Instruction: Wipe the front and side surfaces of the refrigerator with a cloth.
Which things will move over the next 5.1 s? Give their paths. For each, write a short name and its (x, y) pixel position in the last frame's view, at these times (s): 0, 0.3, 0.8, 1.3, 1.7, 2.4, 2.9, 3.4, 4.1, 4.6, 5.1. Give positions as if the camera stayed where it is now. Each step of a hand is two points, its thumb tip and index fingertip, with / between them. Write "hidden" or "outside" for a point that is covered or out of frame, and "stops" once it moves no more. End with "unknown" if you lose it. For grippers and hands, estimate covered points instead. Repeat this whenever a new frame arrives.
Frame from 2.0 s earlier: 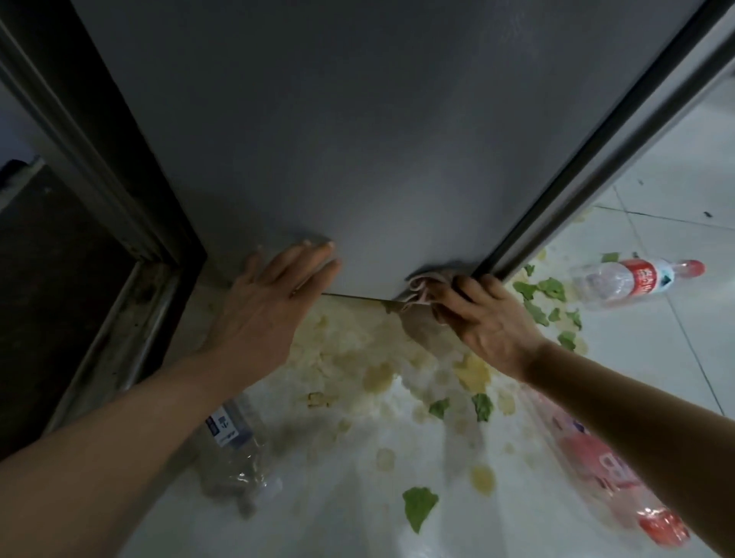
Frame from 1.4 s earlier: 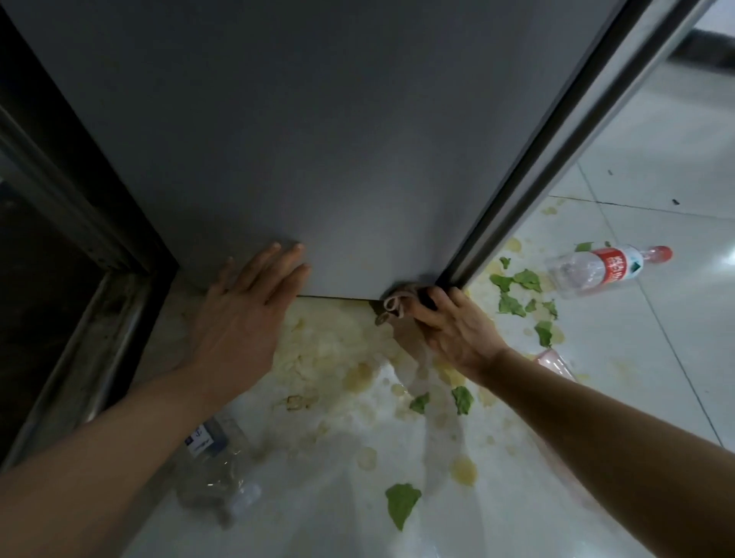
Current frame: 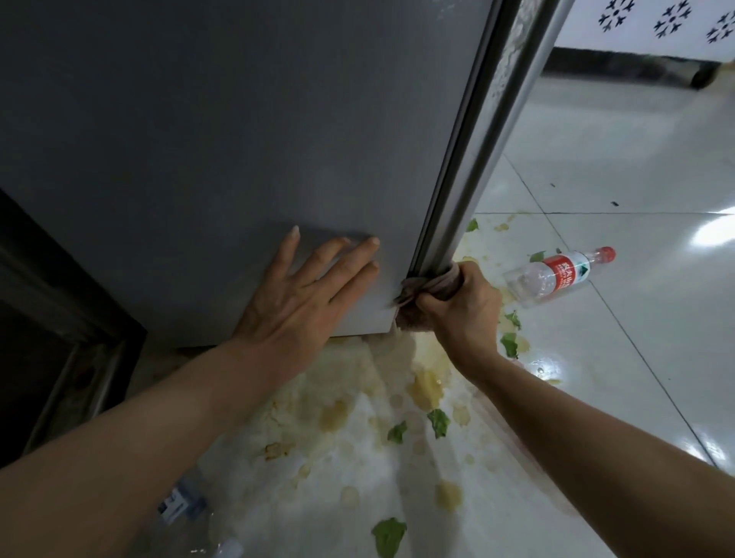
brown cloth: (423, 296) (455, 215) outside outside hidden hidden hidden hidden hidden outside outside
left hand: (319, 293)/(364, 254) (331, 220)/(397, 147) (343, 140)/outside unknown
right hand: (423, 293)/(442, 279) (453, 206)/(480, 187) outside outside unknown

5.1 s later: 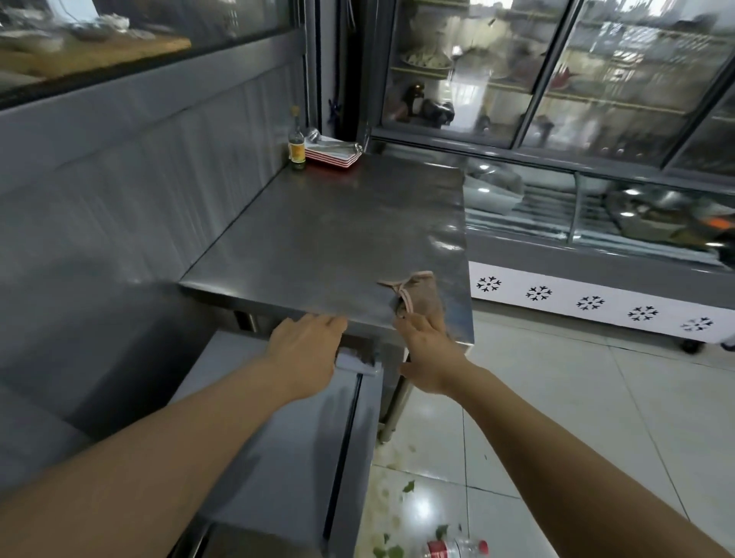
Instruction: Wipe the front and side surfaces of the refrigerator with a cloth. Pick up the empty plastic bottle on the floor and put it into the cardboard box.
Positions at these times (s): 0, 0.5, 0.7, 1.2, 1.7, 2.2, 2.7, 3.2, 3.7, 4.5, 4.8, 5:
left hand: (330, 350)/(344, 321) outside outside outside outside outside outside outside outside outside outside outside
right hand: (403, 358)/(395, 318) outside/(293, 537) outside outside outside outside outside outside outside outside outside outside

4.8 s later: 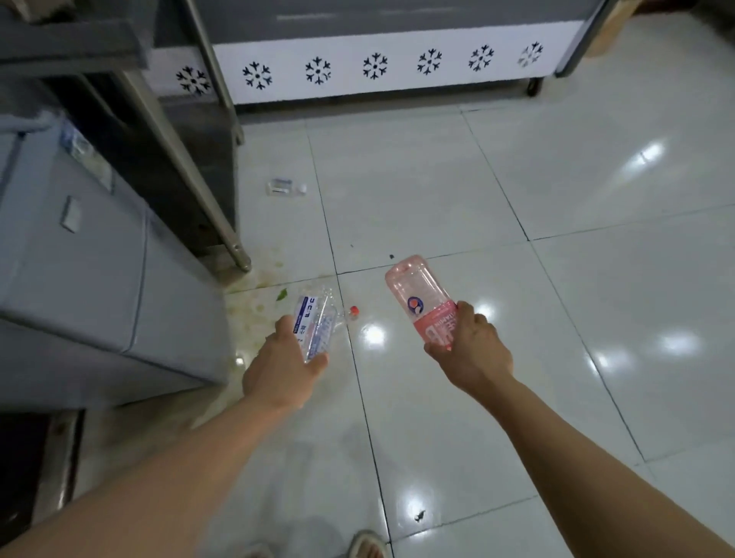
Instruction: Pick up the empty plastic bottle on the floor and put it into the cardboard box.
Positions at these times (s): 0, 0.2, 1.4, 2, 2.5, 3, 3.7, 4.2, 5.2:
small clear bottle with blue and white label: (314, 324) (323, 283) (313, 163) (291, 180) (286, 201) stops
pink plastic bottle: (424, 303) (428, 263) (354, 135) (321, 156) (305, 179) stops
water bottle with red label and red cap: (345, 314) (345, 314) (345, 314) (345, 314) (345, 314) (345, 314) (345, 314) (345, 314) (296, 223)
left hand: (324, 351)/(293, 324) (331, 307)/(300, 285) (328, 162)/(307, 178) (302, 176)/(293, 191) (295, 195)/(287, 207) (309, 192)/(291, 200) (354, 257)/(343, 278) (355, 297)/(351, 320) (327, 225)/(323, 237)
right hand: (426, 339)/(456, 307) (433, 294)/(457, 265) (360, 137)/(365, 126) (321, 158)/(329, 151) (308, 183)/(312, 174) (324, 173)/(313, 163) (342, 225)/(322, 226) (353, 269)/(335, 272) (340, 194)/(324, 184)

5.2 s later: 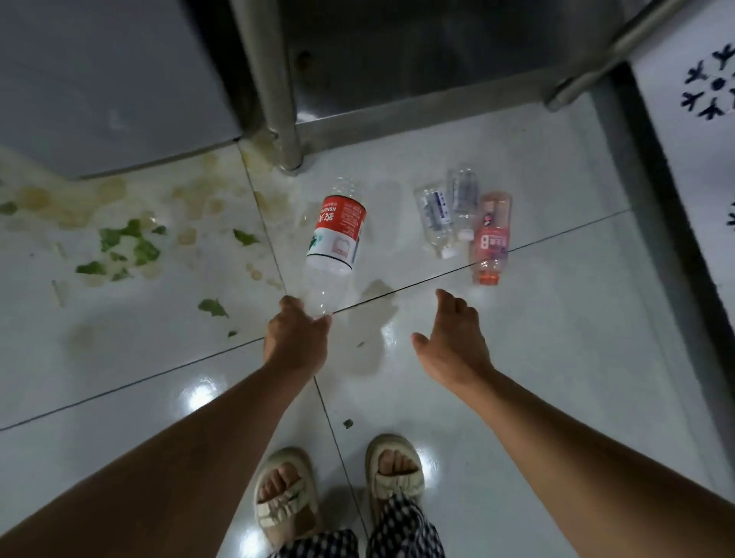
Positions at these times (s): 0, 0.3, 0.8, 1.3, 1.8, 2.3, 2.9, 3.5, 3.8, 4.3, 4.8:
small clear bottle with blue and white label: (436, 216) (436, 216) (436, 216) (438, 214) (508, 208) hidden hidden hidden hidden hidden hidden
water bottle with red label and red cap: (335, 239) (402, 228) (397, 211) (383, 212) (435, 183) hidden hidden hidden hidden hidden hidden
left hand: (323, 312)/(303, 305) (386, 292)/(361, 283) (392, 263)/(374, 259) (378, 259)/(359, 254) (411, 217)/(379, 199) unknown
right hand: (416, 328)/(441, 285) (479, 300)/(504, 272) (443, 254)/(461, 249) (444, 241)/(457, 245) (532, 234)/(547, 241) unknown

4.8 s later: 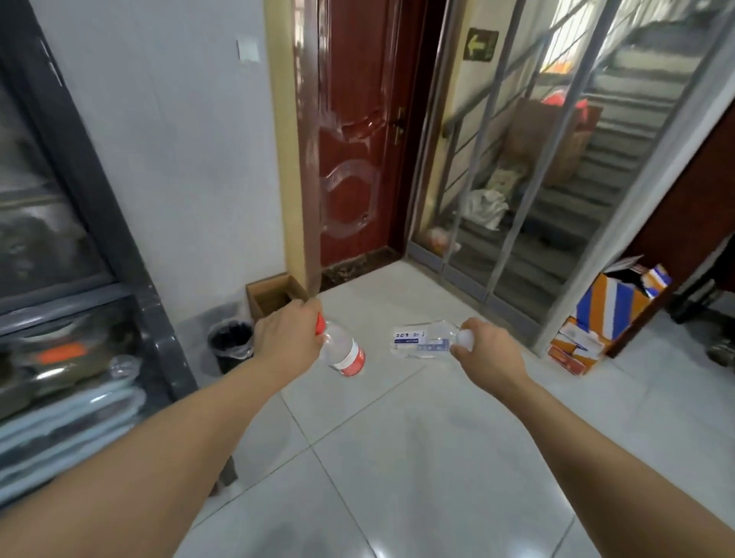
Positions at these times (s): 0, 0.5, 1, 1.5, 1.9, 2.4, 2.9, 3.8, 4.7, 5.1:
small clear bottle with blue and white label: (426, 339) (404, 250) (398, 198) (372, 186) (329, 187) (285, 210) (278, 257) (283, 302) (300, 279) (300, 279)
water bottle with red label and red cap: (341, 349) (350, 256) (359, 207) (349, 197) (310, 205) (281, 229) (282, 275) (286, 316) (303, 283) (303, 283)
left hand: (322, 331)/(316, 318) (332, 247)/(329, 239) (345, 201)/(340, 197) (337, 196)/(329, 193) (298, 207)/(294, 205) (277, 233)/(271, 233) (286, 275)/(283, 274) (296, 309)/(285, 317) (295, 231)/(276, 235) (302, 198)/(284, 200)
right hand: (452, 339)/(461, 332) (422, 250)/(426, 247) (409, 198)/(411, 196) (378, 187)/(378, 185) (334, 186)/(332, 185) (283, 210)/(280, 209) (277, 256)/(275, 256) (291, 302)/(283, 304) (289, 221)/(266, 224) (286, 190)/(264, 191)

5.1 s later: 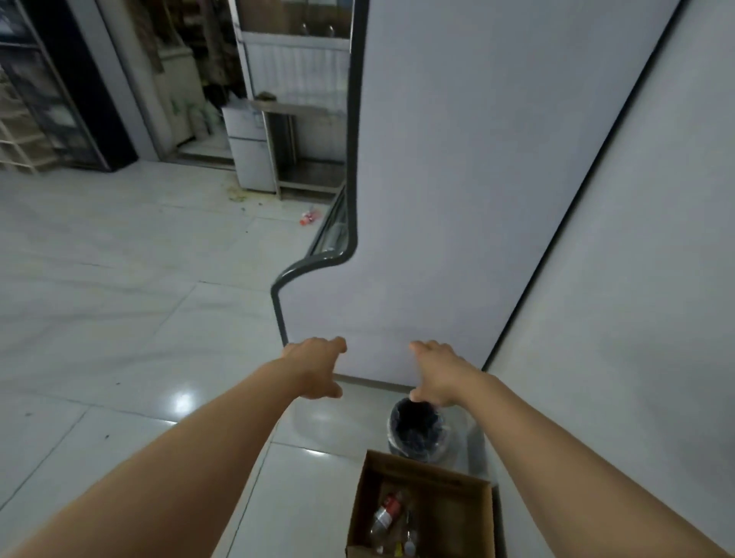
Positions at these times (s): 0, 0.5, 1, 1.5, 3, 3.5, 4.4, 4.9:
left hand: (344, 387)/(345, 342) (200, 348)/(200, 303) (26, 271)/(36, 231) (9, 202)/(16, 175) (163, 109)/(169, 101) (208, 104)/(215, 100) (274, 134)/(278, 133) (290, 181)/(293, 181)
right hand: (409, 393)/(411, 342) (268, 342)/(269, 286) (96, 267)/(112, 223) (77, 192)/(91, 161) (191, 110)/(204, 102) (225, 108)/(236, 104) (285, 143)/(294, 145) (293, 187)/(301, 188)

